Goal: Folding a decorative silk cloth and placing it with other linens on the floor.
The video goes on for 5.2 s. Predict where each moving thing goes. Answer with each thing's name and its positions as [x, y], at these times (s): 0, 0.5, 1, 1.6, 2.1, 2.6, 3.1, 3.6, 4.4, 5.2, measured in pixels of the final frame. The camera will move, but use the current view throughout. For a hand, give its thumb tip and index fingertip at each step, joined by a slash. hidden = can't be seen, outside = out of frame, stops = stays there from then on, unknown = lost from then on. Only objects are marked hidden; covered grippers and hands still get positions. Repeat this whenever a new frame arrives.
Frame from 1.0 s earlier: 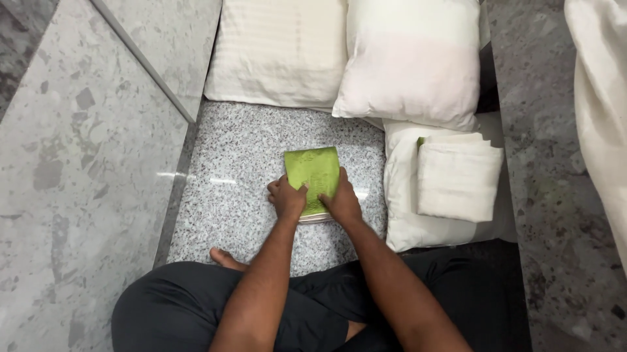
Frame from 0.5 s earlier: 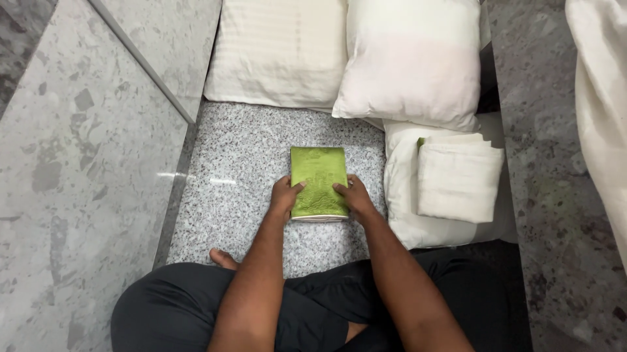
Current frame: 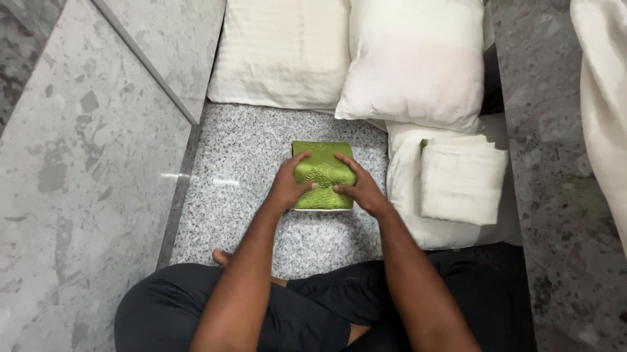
green silk cloth: [322, 177] [323, 193] [327, 179] [320, 180] [318, 182] [321, 183] [323, 185] [323, 189] [322, 179] [319, 188]
left hand: [316, 183]/[310, 152] [309, 187]/[299, 171] [319, 186]/[300, 158] [316, 199]/[318, 167] [314, 196]/[311, 170] [314, 179]/[298, 157] [318, 190]/[307, 166] [309, 189]/[297, 161] [301, 193]/[308, 178] [318, 194]/[316, 168]
right hand: [333, 188]/[335, 153] [338, 202]/[339, 185] [342, 175]/[359, 155] [321, 184]/[326, 158] [318, 194]/[328, 166] [332, 182]/[343, 159] [330, 188]/[345, 164] [338, 185]/[348, 176] [339, 196]/[336, 176] [323, 196]/[320, 171]

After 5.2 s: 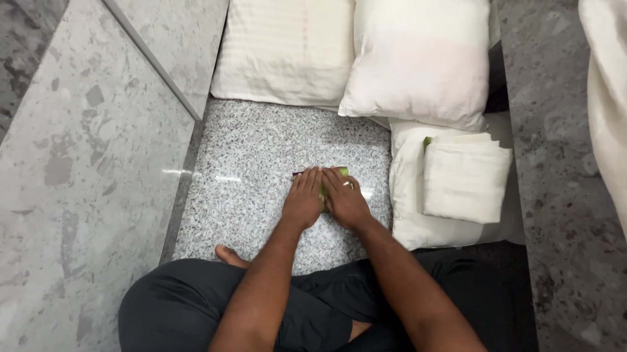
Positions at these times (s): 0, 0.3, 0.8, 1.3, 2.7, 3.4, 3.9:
green silk cloth: [322, 190] [318, 188] [316, 189] [318, 188] [348, 194] [486, 154] [492, 150]
left hand: [321, 196]/[319, 170] [322, 197]/[314, 170] [313, 189]/[291, 168] [316, 191]/[309, 167] [341, 170]/[331, 156] [465, 188]/[459, 149] [457, 191]/[467, 173]
right hand: [326, 198]/[323, 173] [321, 198]/[322, 169] [324, 192]/[336, 163] [322, 192]/[332, 164] [363, 207]/[362, 161] [489, 177]/[505, 152] [467, 154]/[493, 141]

